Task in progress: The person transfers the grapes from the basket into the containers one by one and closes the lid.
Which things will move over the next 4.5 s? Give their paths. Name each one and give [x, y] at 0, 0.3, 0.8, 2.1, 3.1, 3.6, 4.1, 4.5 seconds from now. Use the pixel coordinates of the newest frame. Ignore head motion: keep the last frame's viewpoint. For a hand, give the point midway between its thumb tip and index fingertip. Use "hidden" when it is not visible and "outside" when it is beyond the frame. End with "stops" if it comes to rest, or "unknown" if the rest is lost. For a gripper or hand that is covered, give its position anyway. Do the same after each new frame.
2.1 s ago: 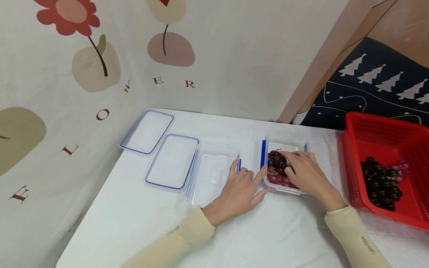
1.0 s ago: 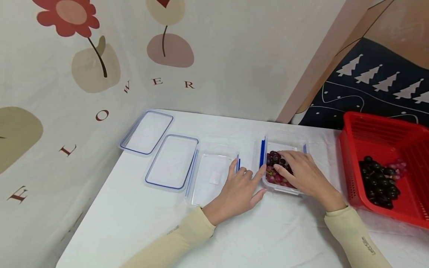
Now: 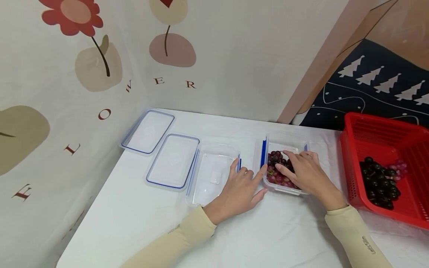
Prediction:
right hand: [276, 160] [275, 161] [275, 159] [314, 147] [361, 150] [369, 151] [380, 151] [387, 153]

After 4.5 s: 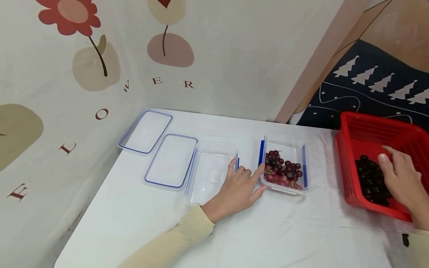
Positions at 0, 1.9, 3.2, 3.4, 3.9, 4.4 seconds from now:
pink grape bunch: hidden hidden [408, 157] [408, 157] [400, 157] [384, 152]

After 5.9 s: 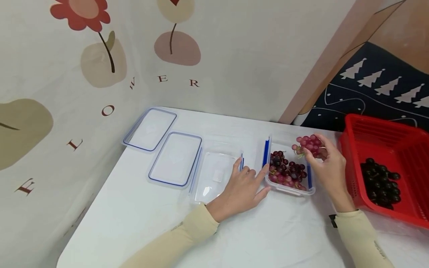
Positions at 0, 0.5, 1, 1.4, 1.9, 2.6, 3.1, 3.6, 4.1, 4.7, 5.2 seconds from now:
pink grape bunch: [310, 145] [299, 146] [293, 146] [289, 145] [285, 145] [284, 145] [282, 146] [284, 147] [286, 146] [290, 147] [290, 147]
right hand: [306, 142] [290, 146] [285, 149] [283, 149] [282, 148] [280, 148] [280, 149] [284, 152] [283, 150] [294, 151] [311, 151]

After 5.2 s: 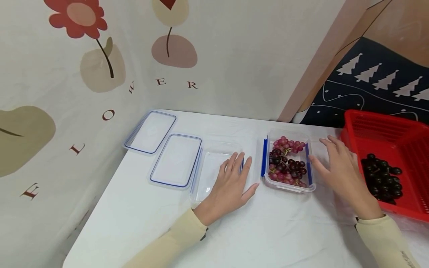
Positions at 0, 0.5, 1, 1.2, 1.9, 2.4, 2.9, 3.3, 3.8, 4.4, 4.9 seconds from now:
large black grape bunch: [382, 179] [382, 179] [382, 179] [382, 179] [382, 179] [378, 172] [379, 173] [380, 175] [387, 171] [394, 166] [384, 162]
left hand: [248, 171] [238, 173] [230, 175] [230, 177] [222, 182] [213, 182] [209, 181] [207, 181] [201, 181] stops
right hand: [310, 149] [327, 148] [348, 146] [355, 146] [373, 156] [375, 171] unknown

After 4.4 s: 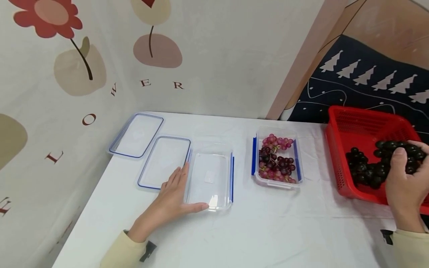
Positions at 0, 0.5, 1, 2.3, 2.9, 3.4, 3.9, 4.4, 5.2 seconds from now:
large black grape bunch: [383, 162] [379, 158] [339, 164] [246, 180] [238, 171] [217, 175] [202, 183] [192, 184] [194, 182]
right hand: [401, 146] [399, 140] [375, 137] [301, 142] [257, 139] [228, 145] [205, 155] [195, 161] [203, 153]

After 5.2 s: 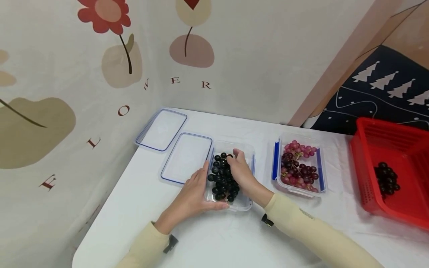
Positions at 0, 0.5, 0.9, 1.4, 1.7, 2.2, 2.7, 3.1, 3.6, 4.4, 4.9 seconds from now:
right hand: [225, 152] [220, 167] [223, 168] [217, 169] [217, 169] [214, 170] [218, 176] [220, 178] [222, 177] [239, 174] [253, 170]

